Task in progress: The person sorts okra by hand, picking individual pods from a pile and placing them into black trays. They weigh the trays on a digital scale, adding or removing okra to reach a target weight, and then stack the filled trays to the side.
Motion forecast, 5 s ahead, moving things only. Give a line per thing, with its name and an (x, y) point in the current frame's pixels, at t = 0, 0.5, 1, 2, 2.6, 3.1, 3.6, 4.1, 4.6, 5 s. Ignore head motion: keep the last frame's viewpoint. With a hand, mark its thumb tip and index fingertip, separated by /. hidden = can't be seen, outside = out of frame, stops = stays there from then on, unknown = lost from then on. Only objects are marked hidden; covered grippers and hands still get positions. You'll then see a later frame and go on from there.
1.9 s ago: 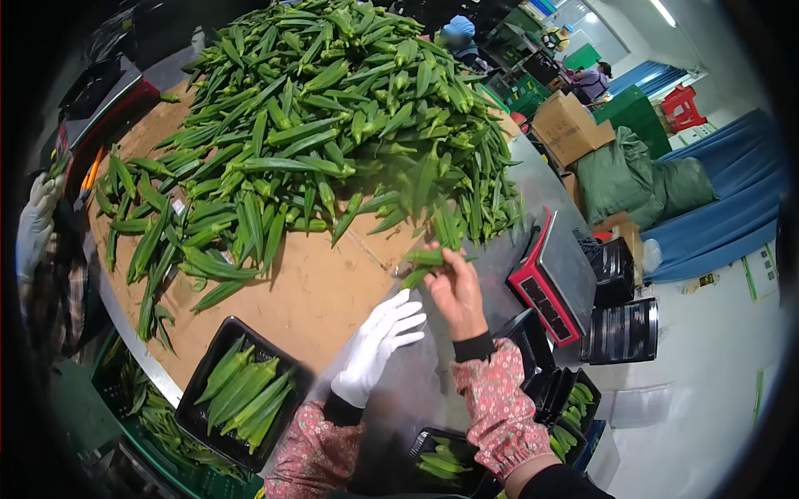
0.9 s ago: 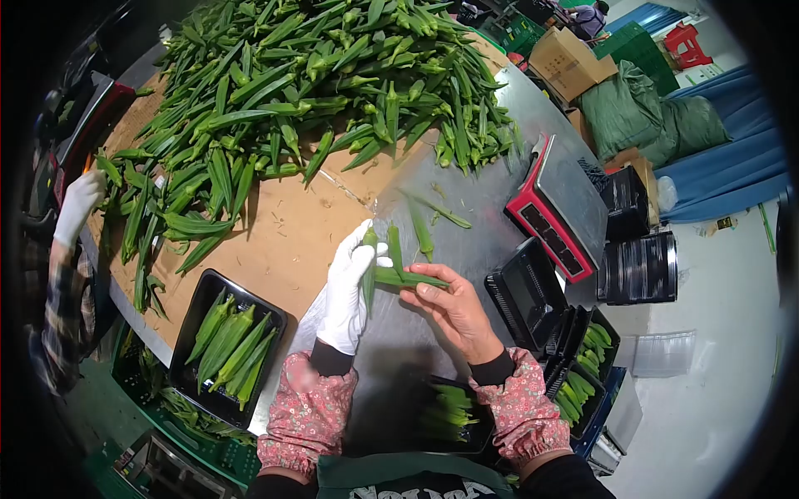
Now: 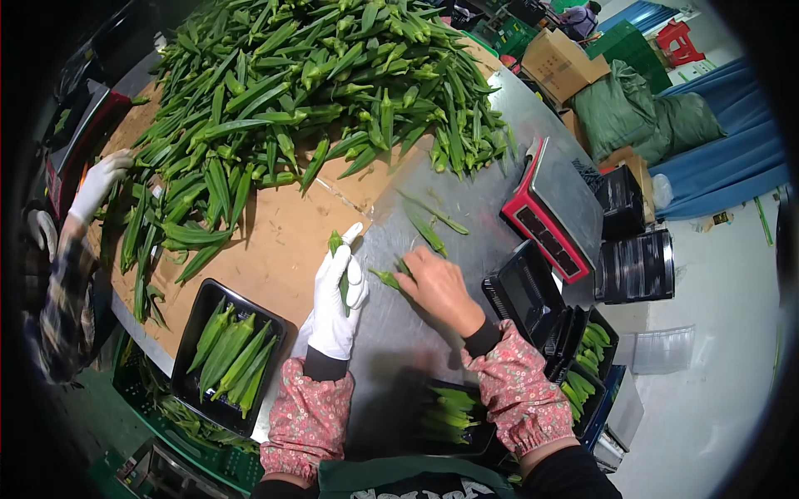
bunch of okra pods: (341, 271) (342, 275) (346, 275) (364, 275) (354, 269) (346, 269) (351, 271) stops
handful of okra pods: hidden hidden hidden hidden hidden hidden hidden hidden (412, 101) (397, 116)
left hand: (344, 249)/(357, 231) (349, 250)/(361, 229) (337, 250)/(353, 227) (342, 249)/(369, 229) (337, 249)/(358, 224) (319, 251)/(341, 215) (327, 246)/(351, 224) (329, 245)/(351, 224) (334, 246)/(356, 227) (335, 248)/(358, 227)
right hand: (401, 276)/(411, 266) (409, 279)/(420, 267) (431, 238)/(441, 228) (403, 260)/(401, 255) (379, 297)/(378, 286) (279, 402)/(264, 371) (411, 209)/(405, 209) (387, 134)/(399, 133) (415, 121)/(420, 100) (395, 126)/(406, 121)

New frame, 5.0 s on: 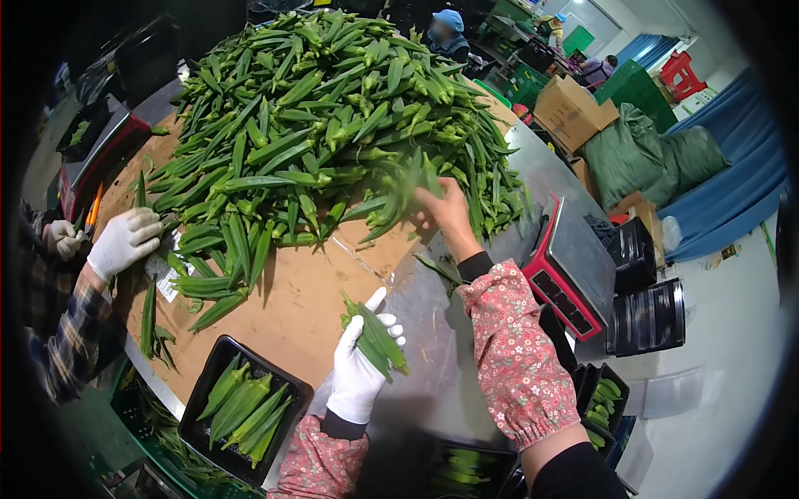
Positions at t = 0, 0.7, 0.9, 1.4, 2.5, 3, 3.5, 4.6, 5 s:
bunch of okra pods: (375, 337) (376, 336) (380, 342) (377, 342) (389, 358) (370, 339) (373, 338) (378, 334) (382, 341)
handful of okra pods: (419, 181) (445, 289) (435, 329) (442, 323) hidden hidden hidden hidden hidden
green okra pod: hidden hidden (342, 308) (342, 308) (342, 308) (397, 309) (381, 317) (373, 319) (387, 329)
left hand: (357, 317)/(379, 295) (367, 319)/(382, 297) (370, 320)/(382, 300) (365, 319)/(383, 300) (382, 352)/(412, 313) (346, 317)/(369, 294) (351, 318)/(372, 298) (353, 315)/(375, 293) (340, 320)/(379, 293)
right hand: (418, 192)/(428, 185) (444, 309)/(446, 301) (426, 341)/(438, 340) (435, 337)/(439, 327) (401, 288)/(399, 279) (422, 308)/(429, 293) (434, 310)/(421, 295) (410, 332)/(410, 316) (446, 294)/(443, 280)

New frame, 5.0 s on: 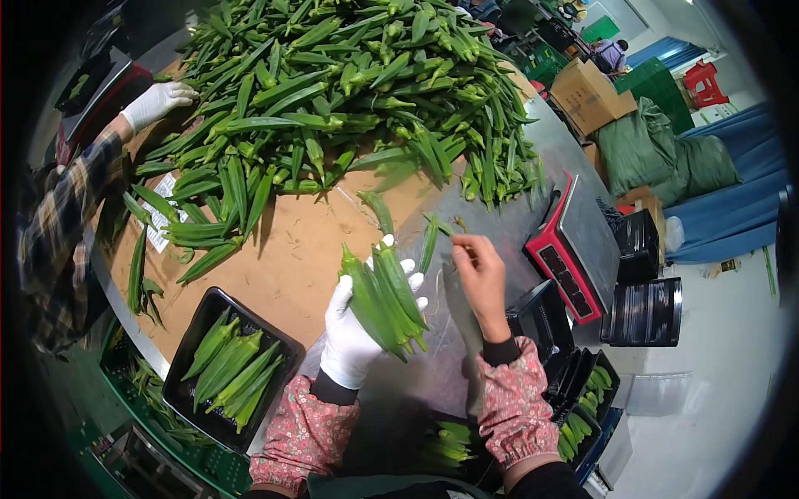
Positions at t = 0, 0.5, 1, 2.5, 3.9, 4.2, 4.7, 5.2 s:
bunch of okra pods: (383, 301) (383, 298) (381, 296) (409, 498) outside outside outside (372, 491)
left hand: (341, 275)/(385, 249) (338, 271)/(381, 248) (339, 270)/(382, 248) (383, 490)/(411, 464) (391, 497)/(416, 475) outside/(432, 485) (381, 489)/(400, 471) (364, 475)/(380, 460)
right hand: (454, 257)/(452, 242) (462, 231)/(465, 210) (430, 163)/(446, 146) (486, 452)/(483, 435) outside/(466, 486) outside/(433, 478) (474, 473)/(483, 449) (502, 456)/(513, 444)

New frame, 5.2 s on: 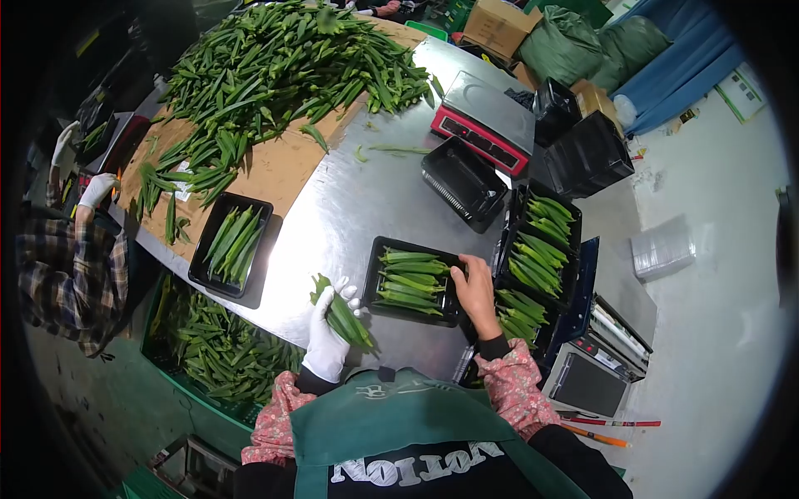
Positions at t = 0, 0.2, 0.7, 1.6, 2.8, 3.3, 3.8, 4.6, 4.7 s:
black tray of okra: (413, 281) (415, 280) (419, 237) (501, 90) (505, 107) (529, 251) (523, 339) (518, 316) (512, 318)
bunch of okra pods: (343, 317) (348, 317) (306, 302) (368, 238) (363, 239) (347, 274) (395, 314) (366, 323) (356, 323)
left hand: (328, 291)/(342, 282) (331, 289)/(346, 282) (284, 278)/(299, 270) (359, 219)/(372, 216) (355, 217)/(373, 217) (338, 244)/(357, 242) (400, 285)/(417, 286) (365, 297)/(380, 291) (353, 295)/(369, 288)
right hand: (455, 268)/(462, 257) (455, 279)/(468, 264) (468, 251)/(473, 236) (399, 212)/(394, 220) (501, 124)/(500, 128) (571, 278)/(562, 267) (566, 370)/(563, 359) (556, 293)/(556, 288) (510, 287)/(511, 278)

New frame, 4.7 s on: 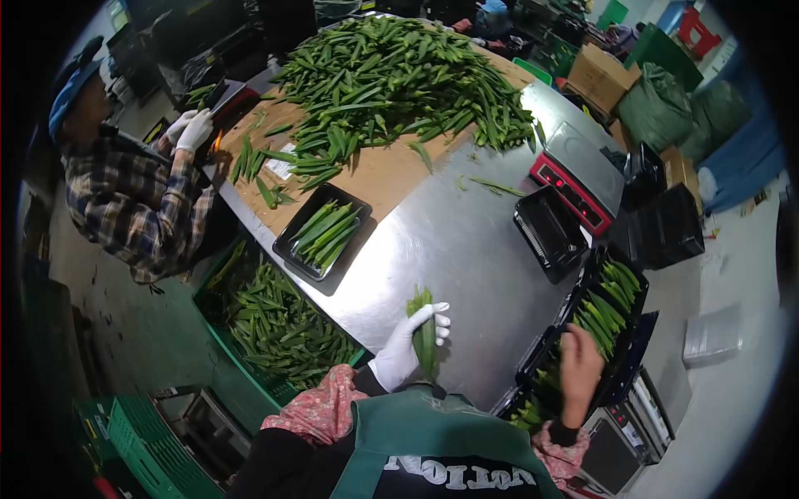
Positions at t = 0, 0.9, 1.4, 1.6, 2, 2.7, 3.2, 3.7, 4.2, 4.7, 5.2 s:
black tray of okra: (322, 232) (369, 237) (517, 309) (590, 367) (551, 437) (544, 430) (536, 421) (536, 421) (536, 421) hidden hidden
black plastic tray: (551, 230) (551, 230) (551, 230) (551, 230) (551, 230) (551, 230) (551, 230) (550, 226) (546, 203) (445, 286) (454, 283)
bunch of okra pods: (423, 334) (338, 308) (380, 330) (392, 322) (436, 343) (428, 338) (427, 322) (412, 293) (412, 289) (453, 267) (472, 286)
left hand: (430, 308)/(444, 306) (346, 287)/(348, 278) (404, 336)/(418, 327) (426, 321)/(436, 314) (472, 343)/(479, 342) (458, 327)/(466, 327) (448, 306)/(460, 306) (421, 270)/(433, 272) (420, 262)/(435, 263) (463, 275)/(459, 264) (465, 278)/(468, 259)
right hand: (570, 338)/(573, 330) (401, 260)/(409, 257) (561, 345)/(566, 329) (614, 397)/(619, 383) (585, 446)/(587, 431) (554, 422)/(578, 410) (578, 317)/(582, 313) (547, 241)/(547, 243) (548, 224)/(552, 219) (462, 323)/(460, 319) (459, 325)/(462, 315)

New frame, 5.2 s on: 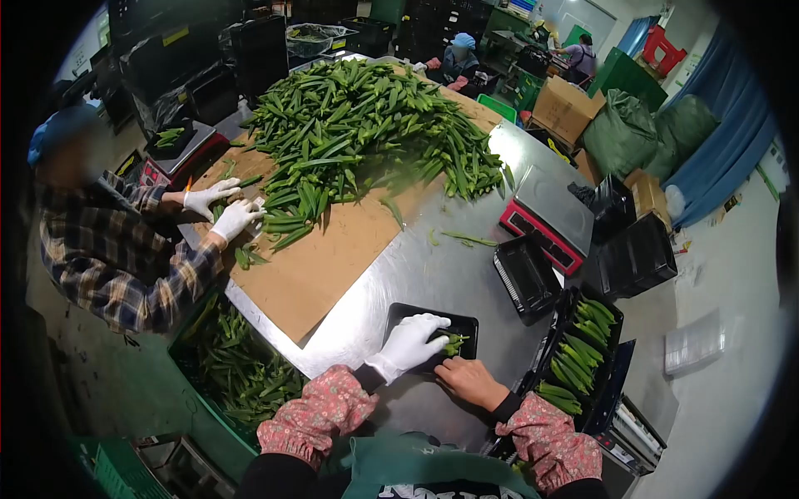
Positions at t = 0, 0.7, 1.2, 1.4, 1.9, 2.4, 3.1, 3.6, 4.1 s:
black plastic tray: (431, 339) (443, 352) stops
bunch of okra pods: hidden (309, 201) (312, 197) (321, 200) (344, 236) (358, 241) stops
left hand: (443, 339)/(445, 320) (385, 253)/(397, 253) (376, 258)/(386, 248) (378, 260)/(384, 251) (340, 239)/(361, 228) (362, 247)/(376, 231) (362, 246)/(366, 226) stops
right hand: (440, 381)/(442, 372) (394, 264)/(394, 266) (314, 208)/(332, 188) (324, 211)/(332, 195) (367, 255)/(355, 223) (383, 235)/(383, 227) (357, 196)/(359, 199) (358, 182)/(359, 167) (366, 198)/(363, 186)

